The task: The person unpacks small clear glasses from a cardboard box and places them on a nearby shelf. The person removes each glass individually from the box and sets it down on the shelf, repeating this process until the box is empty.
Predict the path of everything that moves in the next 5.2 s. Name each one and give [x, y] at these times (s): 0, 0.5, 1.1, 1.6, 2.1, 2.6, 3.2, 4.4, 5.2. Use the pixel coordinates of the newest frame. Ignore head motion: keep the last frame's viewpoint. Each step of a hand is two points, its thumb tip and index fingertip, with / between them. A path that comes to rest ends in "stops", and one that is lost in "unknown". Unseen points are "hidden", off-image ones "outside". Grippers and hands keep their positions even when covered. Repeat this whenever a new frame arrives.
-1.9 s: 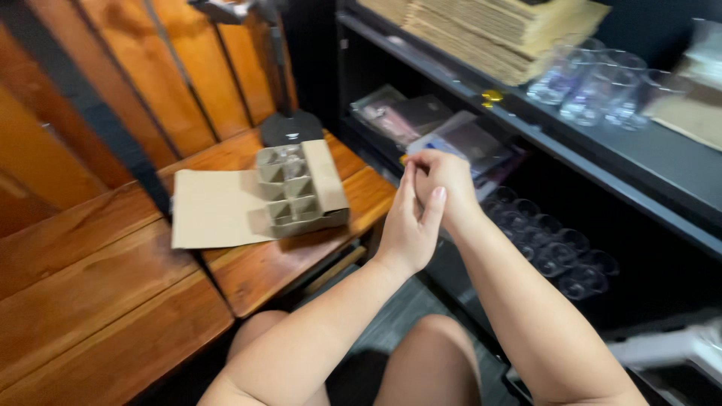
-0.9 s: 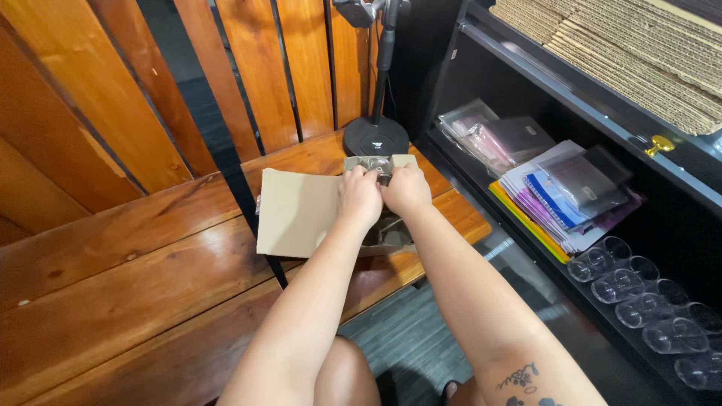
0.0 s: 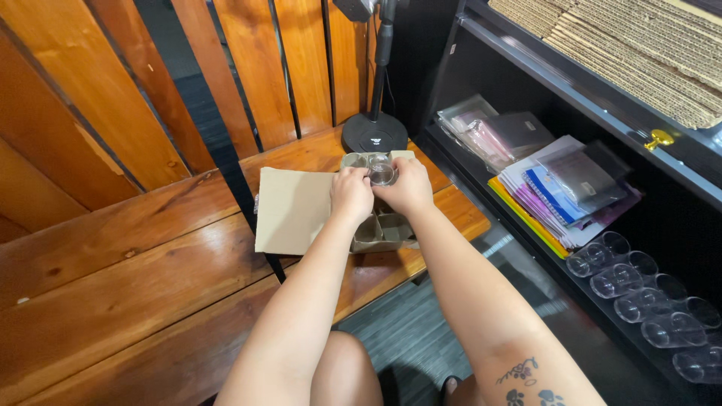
small clear glass: [381, 173] [413, 162] [485, 178] outside outside outside outside stops
left hand: [367, 177]/[369, 173] [400, 161]/[402, 152] [476, 175]/[474, 164] outside outside outside outside [355, 164]/[362, 148] [337, 168]/[345, 157]
right hand: [374, 189]/[391, 173] [402, 177]/[428, 153] [472, 199]/[506, 166] outside outside outside outside [356, 160]/[357, 146] [344, 163]/[365, 160]

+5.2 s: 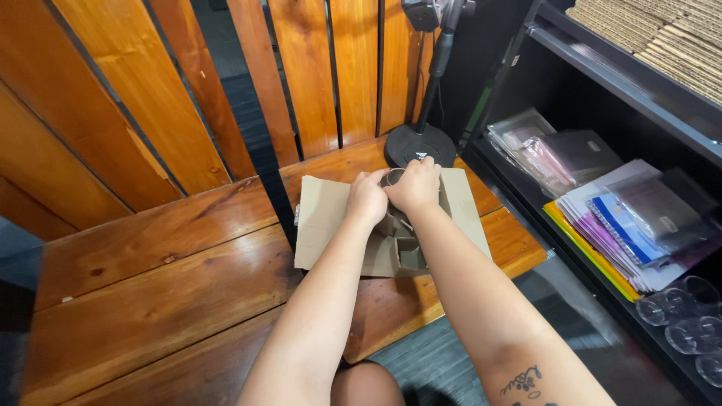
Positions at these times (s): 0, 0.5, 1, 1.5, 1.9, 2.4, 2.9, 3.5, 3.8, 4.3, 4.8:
small clear glass: [394, 180] [407, 170] [445, 165] [586, 213] outside outside outside outside outside stops
left hand: [381, 183]/[389, 170] [388, 176]/[394, 160] [425, 179]/[433, 155] [566, 229]/[569, 196] outside outside outside outside outside outside [453, 274]/[448, 230]
right hand: [388, 177]/[411, 174] [393, 182]/[412, 161] [434, 182]/[463, 145] [571, 244]/[619, 201] outside outside outside outside outside outside [444, 233]/[437, 226]

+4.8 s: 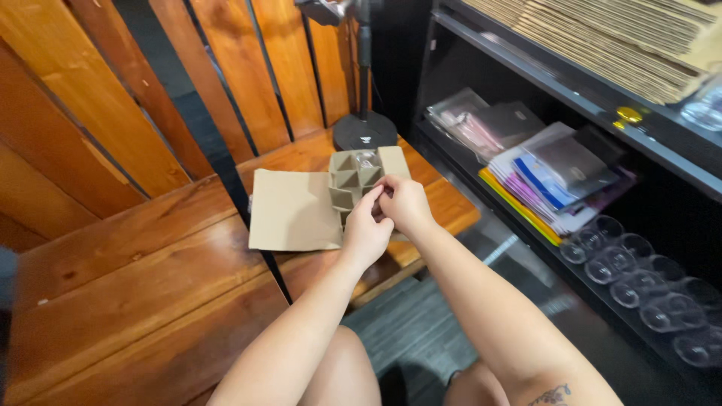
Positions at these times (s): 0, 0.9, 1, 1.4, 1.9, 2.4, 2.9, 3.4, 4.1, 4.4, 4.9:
small clear glass: [367, 159] [357, 157] [356, 158] [360, 148] [371, 126] [401, 159] [443, 172] outside outside outside outside
left hand: [387, 221]/[381, 186] [354, 159]/[360, 155] [356, 160]/[358, 155] [349, 156]/[355, 153] [361, 130]/[362, 131] [398, 164]/[390, 150] [436, 179]/[427, 156] [720, 176]/[682, 149] outside outside outside
right hand: [380, 190]/[375, 186] [359, 160]/[362, 152] [359, 160]/[361, 152] [353, 156]/[363, 140] [378, 137]/[387, 118] [393, 183]/[411, 155] [431, 196]/[450, 170] [703, 176]/outside outside outside outside

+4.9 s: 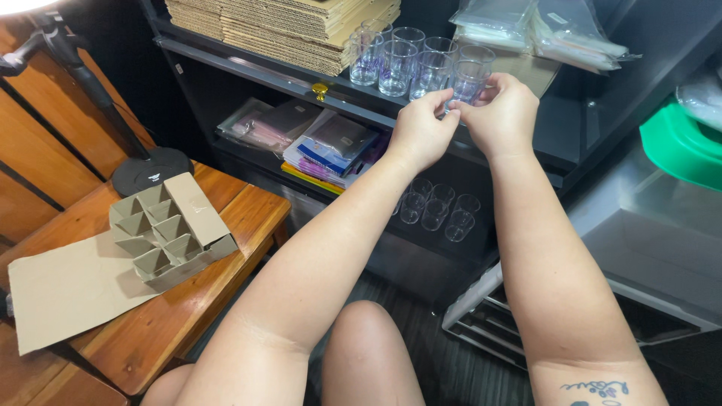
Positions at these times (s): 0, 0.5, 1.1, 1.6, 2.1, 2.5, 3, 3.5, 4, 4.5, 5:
small clear glass: [470, 74] [467, 89] stops
left hand: [456, 111]/[451, 91] [386, 129]/[390, 106] [194, 252]/[166, 229] [195, 263]/[161, 229] [201, 266]/[158, 228] [200, 265]/[160, 231] [201, 266]/[166, 239] [197, 266]/[166, 245] [202, 262]/[167, 242] [203, 266]/[168, 239] [179, 237]/[172, 219]
right hand: [453, 105]/[476, 84] [392, 115]/[396, 102] [207, 224]/[209, 215] [179, 230]/[197, 211] [184, 218]/[207, 210] [186, 216]/[200, 207] [181, 210]/[166, 201] [199, 189]/[183, 187] [238, 192]/[236, 186] [240, 216]/[248, 191] [248, 207]/[249, 196]

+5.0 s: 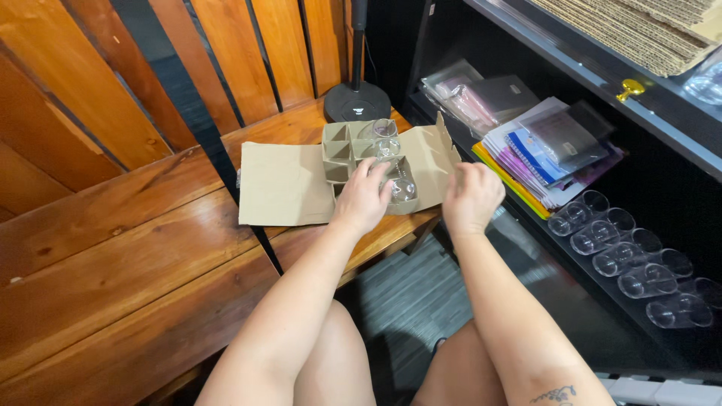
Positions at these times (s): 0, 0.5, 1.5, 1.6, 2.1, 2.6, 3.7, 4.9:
small clear glass: [394, 170] [390, 170] [391, 158] [393, 158] [487, 135] outside outside hidden
left hand: [389, 184]/[388, 163] [377, 175]/[375, 171] [388, 175]/[381, 150] [390, 174]/[382, 148] [480, 160]/[475, 117] outside outside [473, 236]/[468, 189]
right hand: [450, 178]/[458, 168] [389, 174]/[396, 175] [389, 177]/[410, 144] [389, 175]/[409, 143] [480, 153]/[514, 113] outside outside [476, 192]/[469, 184]

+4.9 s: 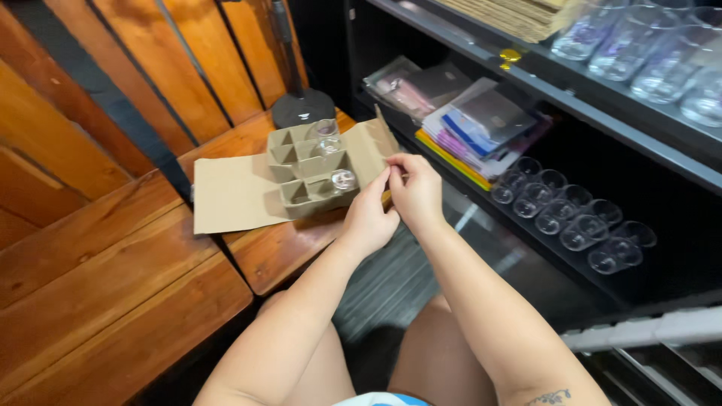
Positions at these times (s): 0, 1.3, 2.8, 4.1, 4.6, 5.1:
small clear glass: [343, 182] [340, 172] [370, 160] outside outside outside
left hand: [399, 207]/[391, 166] [335, 190]/[332, 172] [378, 170]/[358, 146] [713, 142]/[699, 94] outside outside
right hand: [396, 166]/[388, 160] [335, 178]/[340, 159] [362, 177]/[381, 148] [684, 125]/outside outside outside

